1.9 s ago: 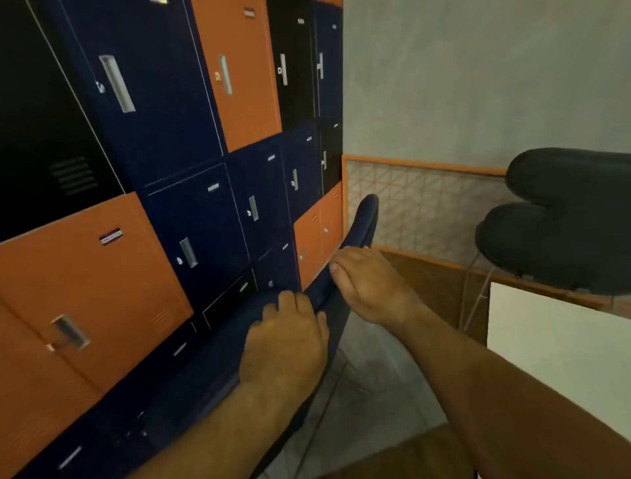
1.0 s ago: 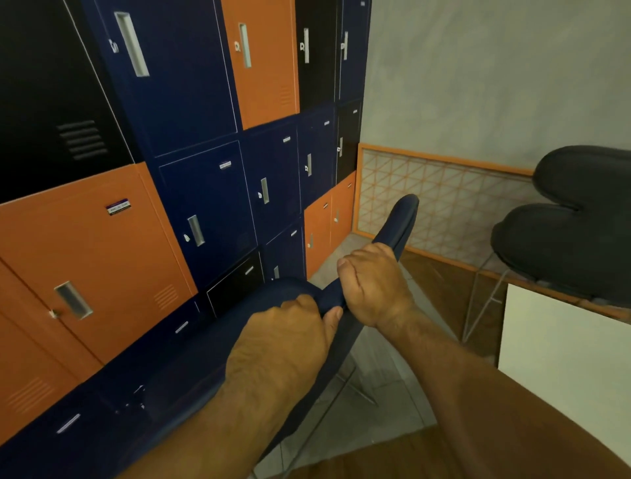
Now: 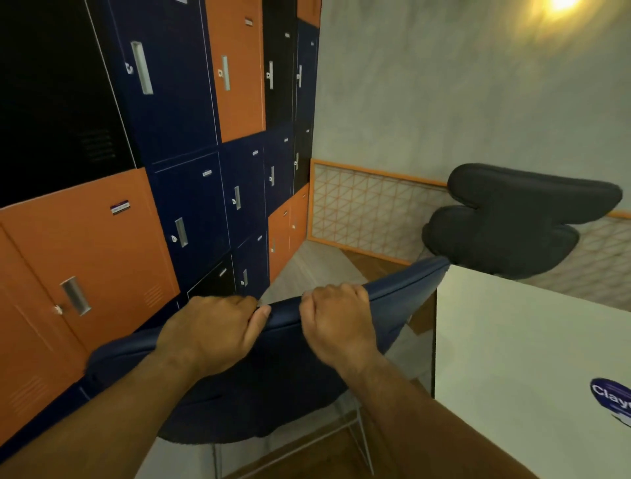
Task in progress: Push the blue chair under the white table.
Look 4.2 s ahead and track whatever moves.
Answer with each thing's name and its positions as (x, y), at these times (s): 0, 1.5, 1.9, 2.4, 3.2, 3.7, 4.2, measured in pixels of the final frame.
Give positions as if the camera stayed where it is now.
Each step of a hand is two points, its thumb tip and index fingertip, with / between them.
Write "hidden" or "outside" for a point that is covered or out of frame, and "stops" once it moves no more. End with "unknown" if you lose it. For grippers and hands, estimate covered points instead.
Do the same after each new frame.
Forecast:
blue padded high-back chair: (271, 370) (292, 365) (262, 374) (241, 350) (268, 352) (227, 351) (196, 342)
left hand: (269, 307)/(250, 325) (308, 309)/(288, 325) (271, 300)/(256, 320) (258, 284)/(243, 305) (253, 286)/(237, 307) (224, 284)/(208, 301) (206, 277)/(189, 292)
right hand: (308, 292)/(314, 316) (340, 303)/(348, 313) (313, 313)/(319, 321) (297, 285)/(304, 312) (329, 285)/(342, 310) (304, 299)/(309, 321) (276, 293)/(281, 325)

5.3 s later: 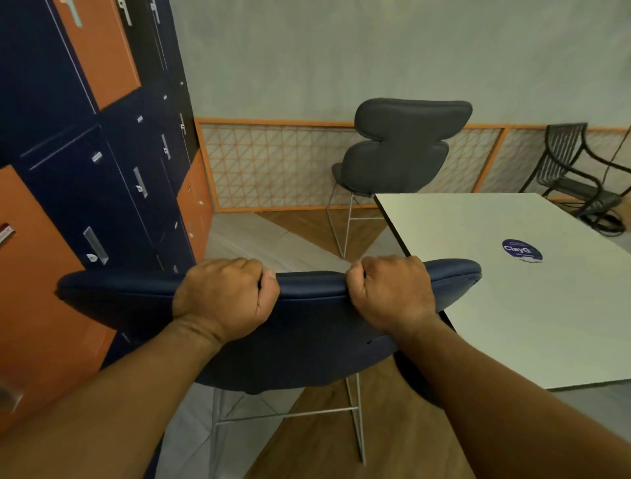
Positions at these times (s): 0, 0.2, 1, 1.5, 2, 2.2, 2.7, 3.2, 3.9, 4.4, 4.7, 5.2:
blue padded high-back chair: (296, 341) (272, 337) (257, 313) (253, 311) (229, 274) (234, 261) (257, 243) (260, 217) (267, 215) (261, 214) (251, 210) (243, 206)
left hand: (265, 269)/(247, 290) (244, 264)/(226, 283) (233, 243)/(218, 262) (228, 240)/(212, 256) (219, 212)/(207, 225) (227, 201)/(215, 215) (244, 186)/(233, 198) (257, 169)/(246, 180) (264, 169)/(250, 180) (258, 167)/(247, 175) (252, 164)/(241, 173) (245, 158)/(237, 167)
right hand: (354, 260)/(368, 290) (334, 263)/(349, 296) (316, 249)/(332, 278) (310, 248)/(328, 276) (284, 227)/(301, 258) (287, 218)/(301, 248) (298, 202)/(310, 230) (306, 185)/(315, 210) (332, 187)/(343, 216) (323, 188)/(328, 218) (310, 188)/(313, 216) (291, 186)/(298, 214)

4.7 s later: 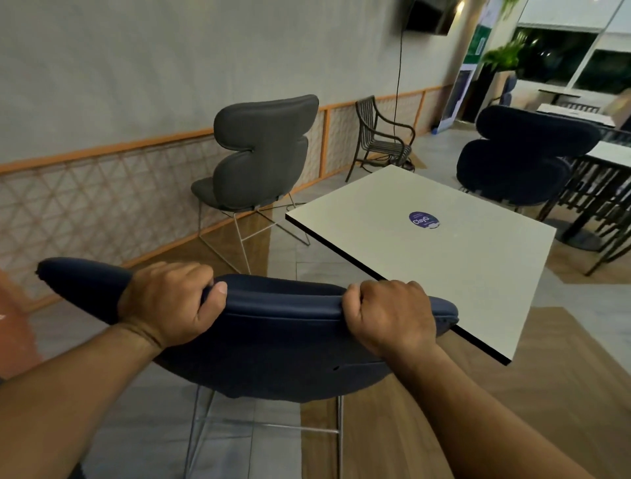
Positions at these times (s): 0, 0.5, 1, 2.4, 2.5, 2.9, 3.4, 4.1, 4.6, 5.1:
blue padded high-back chair: (271, 354) (255, 356) (236, 352) (215, 303) (207, 297) (207, 281) (240, 284) (251, 280) (267, 280) (276, 284)
left hand: (219, 278)/(196, 296) (201, 274)/(181, 289) (189, 264)/(173, 280) (180, 249)/(164, 269) (173, 248)/(157, 267) (180, 242)/(164, 258) (226, 225)/(214, 237) (247, 226)/(234, 237) (260, 220)/(247, 231) (272, 222)/(257, 233)
right hand: (351, 282)/(363, 314) (331, 293)/(349, 324) (319, 293)/(337, 327) (300, 278)/(308, 311) (292, 279)/(297, 311) (291, 284)/(286, 313) (313, 281)/(309, 316) (338, 282)/(335, 312) (353, 275)/(350, 305) (354, 272)/(358, 303)

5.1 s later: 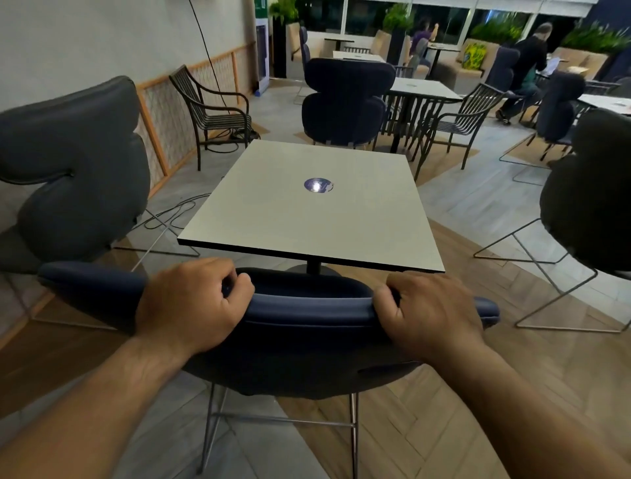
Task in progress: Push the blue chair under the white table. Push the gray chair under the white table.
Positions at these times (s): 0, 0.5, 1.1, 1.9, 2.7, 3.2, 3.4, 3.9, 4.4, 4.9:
gray padded high-back chair: (589, 202) (589, 202) (589, 202) (589, 202) (589, 202) (589, 202) (589, 202) (589, 202) (589, 202) outside
left hand: (243, 273)/(226, 296) (389, 239)/(359, 221) (440, 239)/(401, 223) (524, 195)/(493, 189) outside/(606, 168) (630, 152)/(608, 153) outside/(622, 145) outside outside outside
right hand: (382, 283)/(400, 312) (419, 250)/(411, 234) (472, 242)/(450, 238) (570, 202)/(548, 209) outside outside outside outside outside outside

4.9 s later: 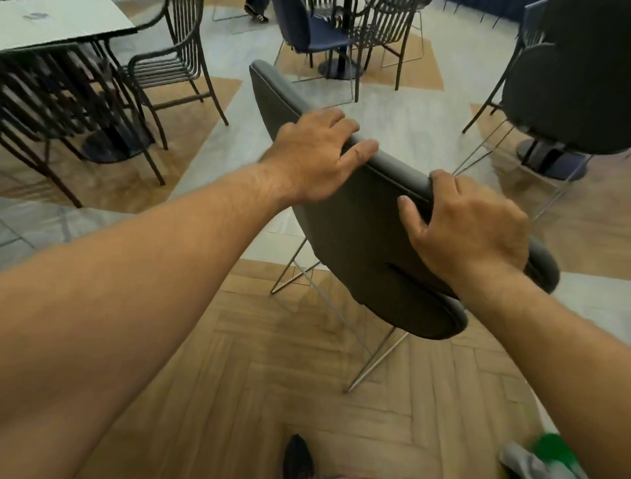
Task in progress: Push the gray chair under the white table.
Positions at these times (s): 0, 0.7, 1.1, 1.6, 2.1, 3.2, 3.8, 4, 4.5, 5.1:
gray padded high-back chair: (370, 237) (381, 239) (407, 248) (406, 245) (407, 249) (422, 240) (435, 222) (438, 217) stops
left hand: (374, 142)/(358, 127) (396, 127)/(379, 155) (473, 152)/(439, 188) (539, 162)/(474, 189) (505, 149)/(460, 187) (547, 145)/(504, 186) (566, 118)/(525, 160) (565, 108)/(531, 148) (562, 104)/(539, 141) (537, 116)/(523, 153)
right hand: (407, 193)/(443, 182) (439, 198)/(469, 196) (548, 189)/(565, 198) (581, 156)/(577, 181) (568, 157)/(567, 184) (606, 139)/(607, 162) (603, 109)/(596, 131) (599, 100)/(593, 121) (597, 94)/(589, 114) (601, 98)/(591, 115)

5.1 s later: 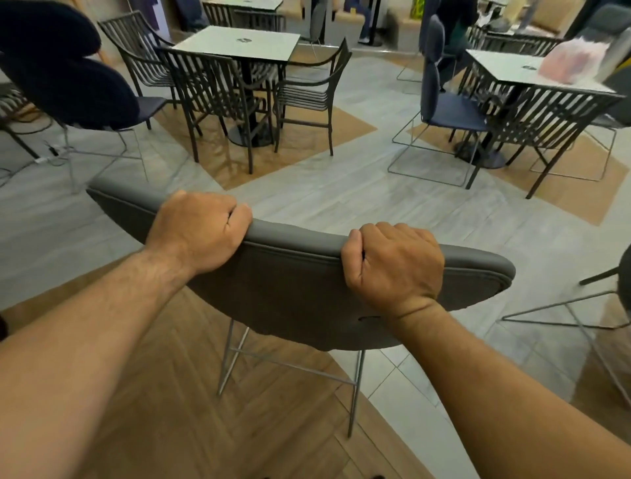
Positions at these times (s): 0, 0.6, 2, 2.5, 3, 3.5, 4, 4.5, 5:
gray padded high-back chair: (296, 294) (314, 306) (354, 228) (341, 210) (359, 213) (400, 205) (404, 203) (394, 200) (402, 187)
left hand: (246, 200)/(228, 232) (247, 224)/(235, 263) (292, 167)/(282, 196) (282, 157)/(278, 178) (283, 160)/(283, 186) (341, 165)/(342, 194) (346, 159)/(331, 196) (338, 160)/(326, 195) (349, 148)/(339, 184)
right hand: (358, 228)/(369, 250) (373, 229)/(383, 250) (387, 162)/(394, 181) (374, 150)/(380, 168) (372, 155)/(379, 177) (410, 141)/(417, 159) (409, 137)/(407, 159) (404, 136)/(409, 155) (405, 127)/(409, 145)

